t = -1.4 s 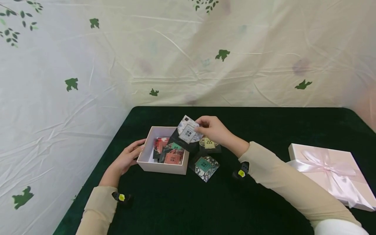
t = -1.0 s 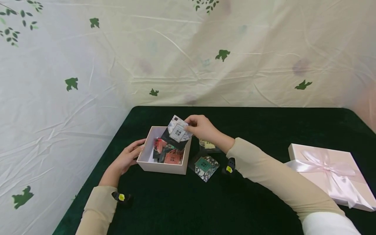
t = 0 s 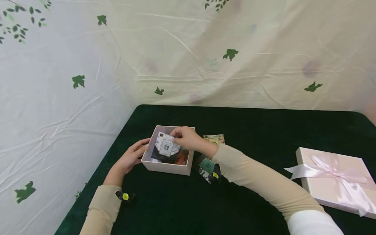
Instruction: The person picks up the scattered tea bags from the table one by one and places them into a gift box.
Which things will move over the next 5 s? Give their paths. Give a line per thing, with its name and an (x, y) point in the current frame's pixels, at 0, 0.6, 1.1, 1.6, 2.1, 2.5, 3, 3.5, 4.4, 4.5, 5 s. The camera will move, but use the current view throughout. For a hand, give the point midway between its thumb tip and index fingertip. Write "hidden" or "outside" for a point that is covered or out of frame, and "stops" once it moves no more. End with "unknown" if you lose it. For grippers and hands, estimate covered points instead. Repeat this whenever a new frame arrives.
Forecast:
white-label tea bag: (166, 147) (161, 152) stops
right hand: (171, 140) (167, 144) (172, 140) (179, 142) (191, 143) (202, 150) (209, 158) (209, 161) (215, 163) (215, 163) (220, 164)

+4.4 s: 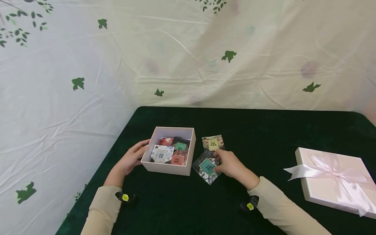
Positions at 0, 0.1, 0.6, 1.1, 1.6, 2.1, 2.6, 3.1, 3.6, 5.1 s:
green-label tea bag: (207, 167) (207, 167) (209, 168) (212, 162) (206, 139) (191, 132) (181, 133) (175, 137) (178, 140) (181, 147)
right hand: (214, 164) (214, 164) (219, 165) (222, 158) (218, 138) (201, 131) (189, 131) (183, 134) (183, 137) (216, 138)

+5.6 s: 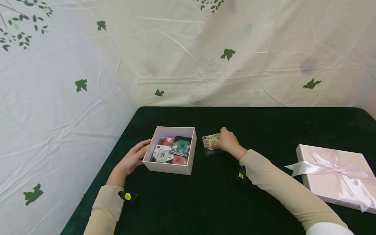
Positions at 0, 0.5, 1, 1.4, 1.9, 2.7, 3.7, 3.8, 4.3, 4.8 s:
yellow-label tea bag: (212, 144) (213, 143) (212, 137) (208, 128) (195, 121) (176, 128) (164, 139) (164, 141) (166, 144) (166, 144)
left hand: (151, 143) (151, 142) (151, 142) (151, 142) (151, 142) (151, 142) (151, 142) (151, 142) (151, 142) (150, 135)
right hand: (217, 138) (220, 136) (220, 130) (218, 121) (206, 115) (185, 122) (171, 134) (172, 135) (177, 132) (188, 127)

